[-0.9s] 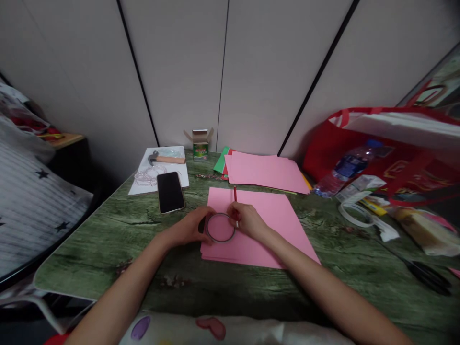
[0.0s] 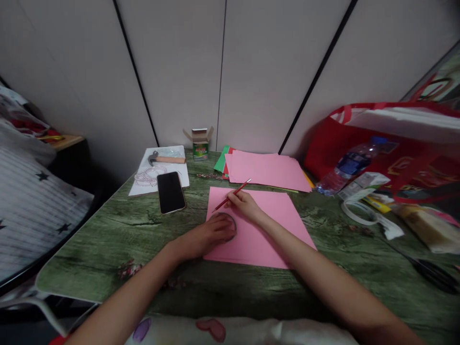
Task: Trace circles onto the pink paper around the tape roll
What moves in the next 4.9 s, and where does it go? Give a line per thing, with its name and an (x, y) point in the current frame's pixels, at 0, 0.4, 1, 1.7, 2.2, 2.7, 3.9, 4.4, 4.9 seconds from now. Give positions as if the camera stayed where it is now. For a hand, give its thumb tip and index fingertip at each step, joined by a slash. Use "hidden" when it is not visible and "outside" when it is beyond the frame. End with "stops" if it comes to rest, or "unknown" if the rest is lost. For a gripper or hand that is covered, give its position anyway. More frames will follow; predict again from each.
red pencil: (232, 196) (220, 198) (240, 194) (259, 208) (267, 224) (264, 237) (264, 243) (237, 262) (234, 270)
left hand: (226, 238)/(240, 240) (222, 239)/(238, 240) (224, 238)/(240, 241) (231, 242)/(229, 245) (229, 243)/(229, 244) (228, 243)/(233, 239) stops
right hand: (226, 192)/(225, 199) (216, 197)/(218, 205) (235, 193)/(235, 204) (252, 207)/(248, 210) (258, 220)/(256, 226) (254, 236)/(251, 241) (254, 243)/(252, 244) (232, 262)/(223, 260) (228, 267)/(224, 265)

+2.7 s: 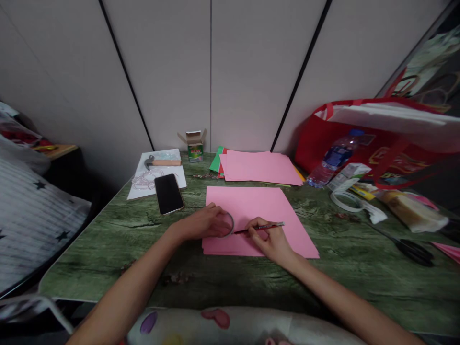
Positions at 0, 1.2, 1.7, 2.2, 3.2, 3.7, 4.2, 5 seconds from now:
red pencil: (259, 228) (260, 233) (235, 253) (233, 262) (209, 192) (195, 201) (211, 191) (258, 191)
right hand: (250, 228)/(248, 233) (251, 234)/(248, 236) (231, 254)/(222, 253) (228, 259)/(223, 258) (206, 193)/(205, 194) (197, 211)/(196, 214) (209, 193)/(209, 197) (261, 194)/(253, 191)

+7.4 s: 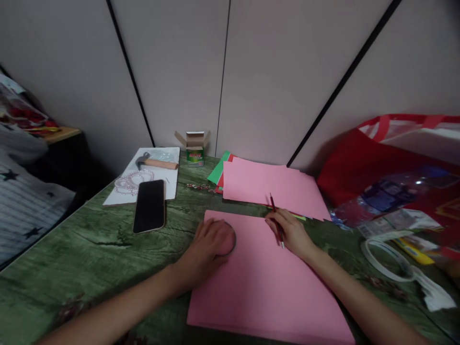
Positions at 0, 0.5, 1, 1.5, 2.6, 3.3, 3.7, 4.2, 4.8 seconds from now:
red pencil: (277, 220) (262, 210) (237, 214) (233, 197) (205, 202) (223, 193) (242, 195) (251, 202) (263, 230)
left hand: (221, 254)/(234, 233) (218, 254)/(229, 244) (218, 254)/(224, 248) (217, 255)/(224, 249) (217, 256)/(223, 253) (216, 253)/(221, 252) (216, 245)/(222, 245) (221, 243)/(227, 233) (213, 249)/(223, 223)
right hand: (269, 221)/(265, 221) (255, 210)/(250, 209) (232, 211)/(226, 211) (220, 199)/(219, 201) (200, 214)/(200, 209) (216, 202)/(218, 198) (231, 203)/(234, 200) (241, 208)/(244, 206) (248, 232)/(251, 233)

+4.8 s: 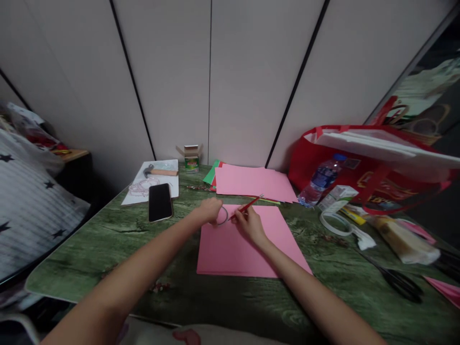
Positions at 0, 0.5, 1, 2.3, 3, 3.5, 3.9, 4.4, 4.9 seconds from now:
thin tape roll: (218, 215) (217, 215) hidden (218, 215) (218, 213) (217, 211) (228, 197) (245, 212) (243, 212)
red pencil: (246, 207) (225, 246) (204, 235) (238, 233) (260, 217) (255, 256) (265, 245) (275, 233) hidden
right hand: (236, 210)/(238, 212) (219, 242)/(214, 237) (205, 233)/(203, 223) (232, 232)/(226, 231) (251, 219)/(243, 217) (252, 266)/(243, 261) (255, 261)/(250, 247) (266, 249)/(263, 237) unknown

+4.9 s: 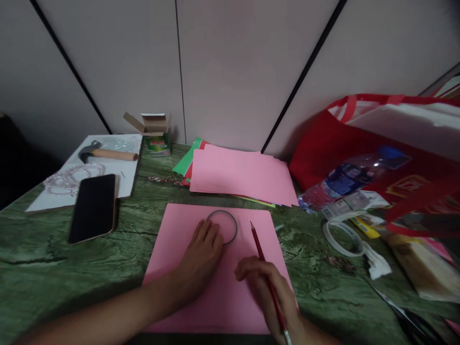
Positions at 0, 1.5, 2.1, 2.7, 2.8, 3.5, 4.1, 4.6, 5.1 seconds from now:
red pencil: hidden (206, 196) (199, 199) (216, 186) (219, 185) (248, 193) (260, 202) (260, 210) (259, 263)
left hand: (214, 245)/(222, 241) (223, 261)/(231, 244) (223, 261)/(230, 243) (220, 256)/(227, 243) (219, 255)/(225, 244) (219, 251)/(227, 244) (215, 234)/(218, 241) (213, 233)/(222, 227) (211, 242)/(226, 224)

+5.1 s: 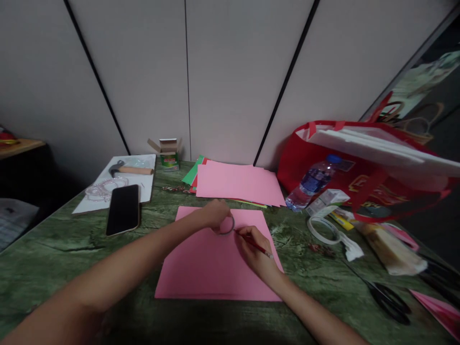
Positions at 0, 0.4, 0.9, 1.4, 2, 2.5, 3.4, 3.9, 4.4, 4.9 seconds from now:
thin tape roll: (223, 222) (222, 223) (222, 223) (223, 223) (223, 222) (223, 221) (257, 223) stops
red pencil: (253, 243) (234, 260) (210, 256) (225, 267) (249, 250) (282, 247) (292, 246) (281, 196) (252, 188) (243, 195)
left hand: (216, 232)/(228, 220) (216, 231)/(226, 222) (220, 221)/(223, 221) (216, 228)/(223, 222) (216, 229)/(226, 223) (212, 230)/(214, 234) (243, 238)/(254, 236) (250, 239)/(258, 232) (255, 244)/(260, 233) (256, 247)/(261, 232)
right hand: (240, 238)/(240, 237) (224, 253)/(216, 252) (206, 243)/(204, 232) (223, 254)/(215, 250) (245, 245)/(235, 239) (275, 238)/(267, 229) (283, 234)/(275, 228) (273, 196)/(269, 201) (245, 192)/(245, 200) (238, 201)/(239, 208)

